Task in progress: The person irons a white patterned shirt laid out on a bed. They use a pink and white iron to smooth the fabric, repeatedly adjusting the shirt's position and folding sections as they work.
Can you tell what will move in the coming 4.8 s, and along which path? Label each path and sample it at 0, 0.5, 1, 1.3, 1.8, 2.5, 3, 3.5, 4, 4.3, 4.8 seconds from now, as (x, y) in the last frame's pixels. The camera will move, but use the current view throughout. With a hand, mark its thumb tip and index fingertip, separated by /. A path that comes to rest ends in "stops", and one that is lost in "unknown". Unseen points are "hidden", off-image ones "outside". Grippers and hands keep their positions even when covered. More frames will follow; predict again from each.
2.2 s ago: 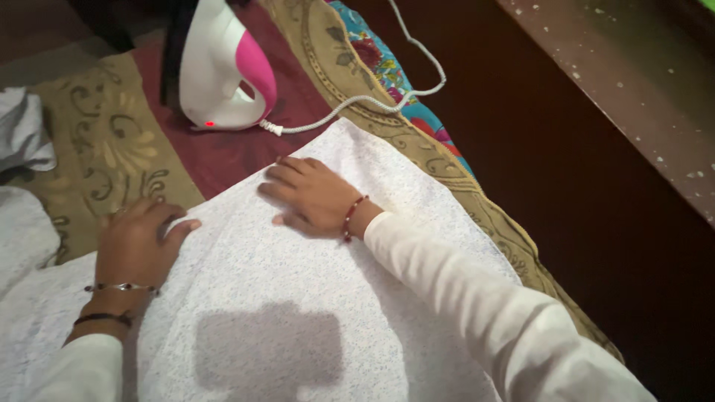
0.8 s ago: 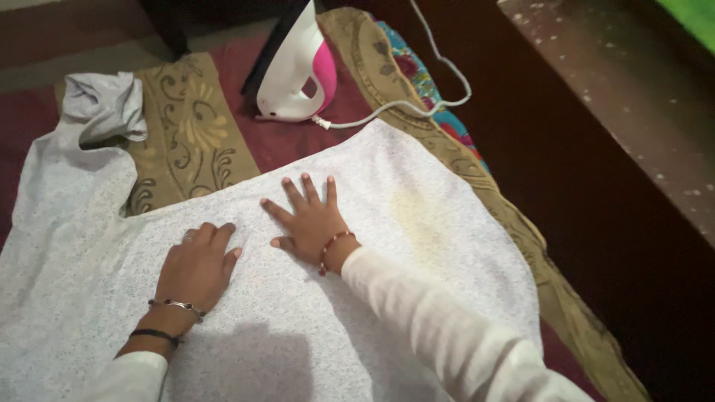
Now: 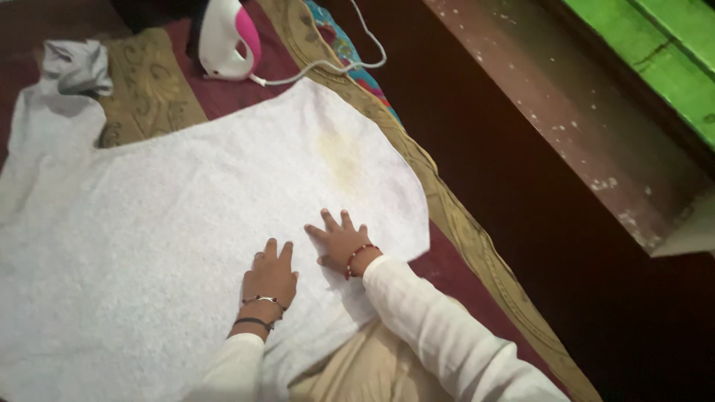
white patterned shirt: (190, 234) (180, 250) (204, 242) (211, 241) (217, 249) (210, 256) (200, 257) (191, 268) (193, 264) (194, 263) (187, 266)
left hand: (296, 276)/(288, 244) (338, 314)/(330, 296) (315, 273)/(312, 273) (321, 275)/(318, 274) (329, 306)/(335, 289) (320, 317)/(325, 305) (294, 304)/(295, 302) (295, 357)/(281, 348) (279, 355)/(281, 355) (282, 357)/(266, 372) (252, 356)/(246, 356)
right hand: (321, 263)/(308, 227) (362, 241)/(361, 235) (393, 238)/(404, 227) (391, 249)/(404, 241) (414, 241)/(415, 231) (387, 237)/(377, 233) (367, 264)/(367, 263) (334, 324)/(324, 315) (333, 326)/(332, 319) (326, 332)/(335, 319) (338, 303)/(342, 297)

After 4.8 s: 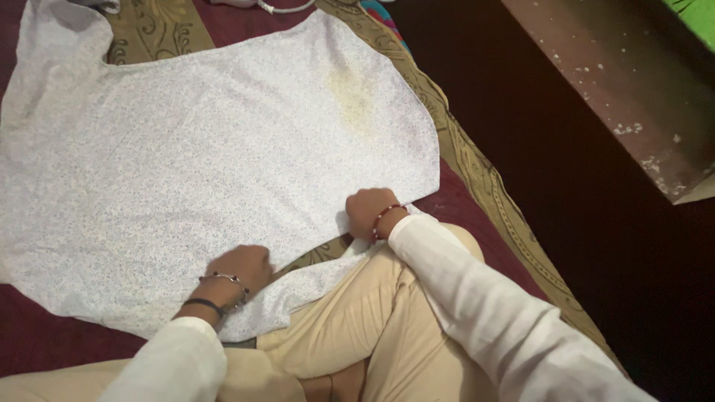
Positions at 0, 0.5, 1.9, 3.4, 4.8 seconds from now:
white patterned shirt: (212, 162) (224, 164) (191, 140) stops
left hand: (271, 265)/(265, 266) (211, 284)/(203, 287) (140, 242)/(150, 214) (223, 216)/(215, 171) (248, 77)/(241, 30)
right hand: (354, 227)/(358, 223) (334, 217)/(333, 216) (227, 224)/(203, 229) (259, 169)/(252, 163) (272, 51)/(260, 12)

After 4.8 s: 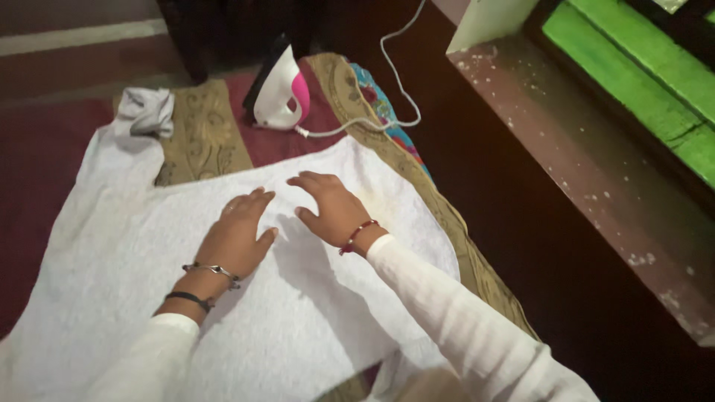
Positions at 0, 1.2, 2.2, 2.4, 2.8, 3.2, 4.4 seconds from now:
pink and white iron: (278, 92) (286, 94) (310, 132) (308, 159) (267, 274) (301, 338) (360, 356)
left hand: (274, 232)/(271, 191) (295, 113)/(296, 104) (328, 179)/(337, 134) (330, 211)/(341, 155) (269, 289)/(287, 251) (272, 370)/(294, 362) outside
right hand: (298, 212)/(289, 180) (301, 112)/(305, 96) (348, 145)/(349, 123) (355, 167)/(352, 139) (303, 260)/(287, 234) (314, 317)/(296, 303) (372, 342)/(354, 324)

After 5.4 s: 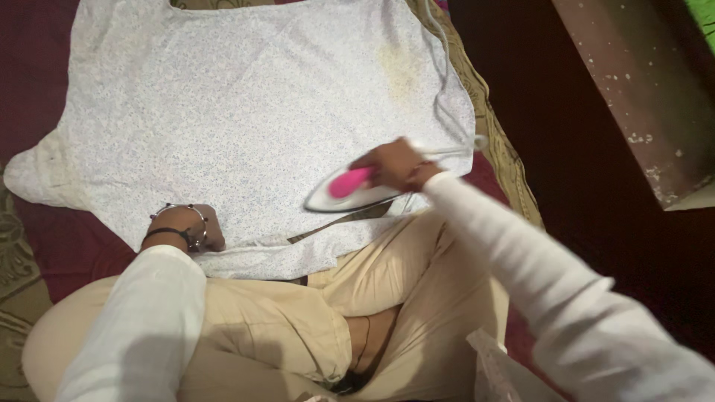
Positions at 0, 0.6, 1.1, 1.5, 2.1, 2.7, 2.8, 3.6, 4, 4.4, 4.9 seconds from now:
pink and white iron: (360, 186) (367, 178) (270, 199) (322, 184) (267, 175) (311, 177) (289, 170) (294, 184) (257, 130) (289, 186) (252, 136)
left hand: (215, 253)/(205, 246) (218, 225)/(207, 220) (199, 178)/(198, 186) (197, 180)/(196, 185) (186, 206)/(169, 186) (209, 201)/(189, 169) (210, 195)/(194, 168) (220, 181)/(221, 149) (225, 192)/(211, 142) (206, 175)/(198, 125) (209, 181)/(201, 139)
right hand: (360, 185)/(347, 168) (378, 172)/(359, 160) (270, 190)/(254, 185) (329, 173)/(321, 174) (271, 165)/(270, 163) (318, 166)/(315, 162) (295, 160)/(296, 158) (292, 170)/(301, 163) (256, 109)/(265, 111) (289, 171)/(299, 165) (251, 115)/(261, 114)

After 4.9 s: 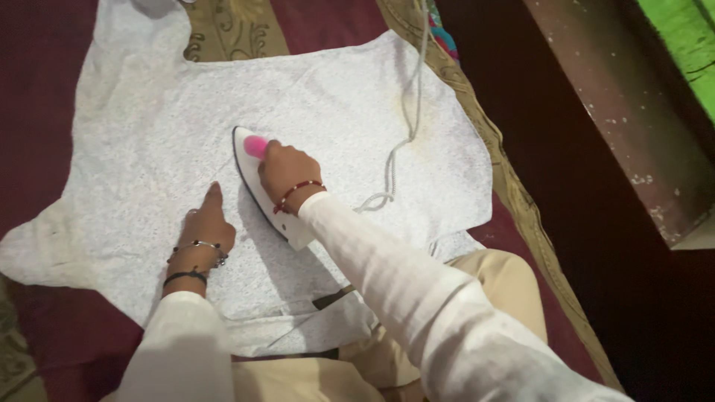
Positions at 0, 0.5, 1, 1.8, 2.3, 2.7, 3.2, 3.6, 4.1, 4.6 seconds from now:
pink and white iron: (267, 183) (288, 209) (313, 210) (332, 207) (320, 179) (336, 212) (321, 167) (341, 208) (337, 183) (335, 172)
left hand: (222, 229)/(212, 185) (223, 227)/(226, 196) (262, 239)/(257, 195) (267, 241)/(258, 199) (263, 237)/(256, 200) (261, 236)/(251, 202) (263, 242)/(253, 202) (270, 252)/(252, 200) (267, 254)/(250, 200) (292, 260)/(276, 200)
right hand: (267, 163)/(275, 160) (289, 189)/(294, 179) (319, 199)/(316, 172) (337, 198)/(334, 169) (327, 163)/(322, 139) (341, 201)/(338, 170) (328, 149)/(323, 129) (344, 195)/(340, 166) (342, 168)/(336, 142) (340, 155)/(336, 135)

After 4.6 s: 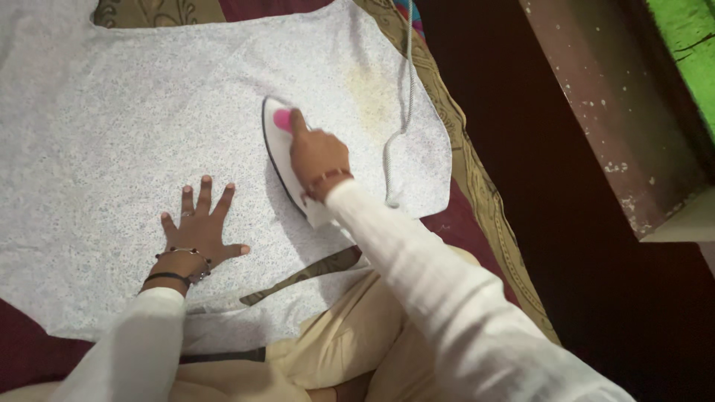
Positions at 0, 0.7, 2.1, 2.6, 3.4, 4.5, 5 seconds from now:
pink and white iron: (294, 157) (312, 174) (349, 174) (334, 128) (360, 130) (400, 170) (434, 145)
left hand: (248, 252)/(230, 187) (246, 251)/(230, 185) (268, 242)/(258, 175) (263, 237)/(256, 169) (289, 223)/(292, 164) (288, 226)/(284, 161) (325, 211)/(317, 149)
right hand: (299, 139)/(295, 116) (322, 155)/(315, 129) (357, 161)/(347, 129) (341, 113)/(332, 78) (367, 111)/(367, 76) (415, 150)/(408, 126) (446, 129)/(452, 98)

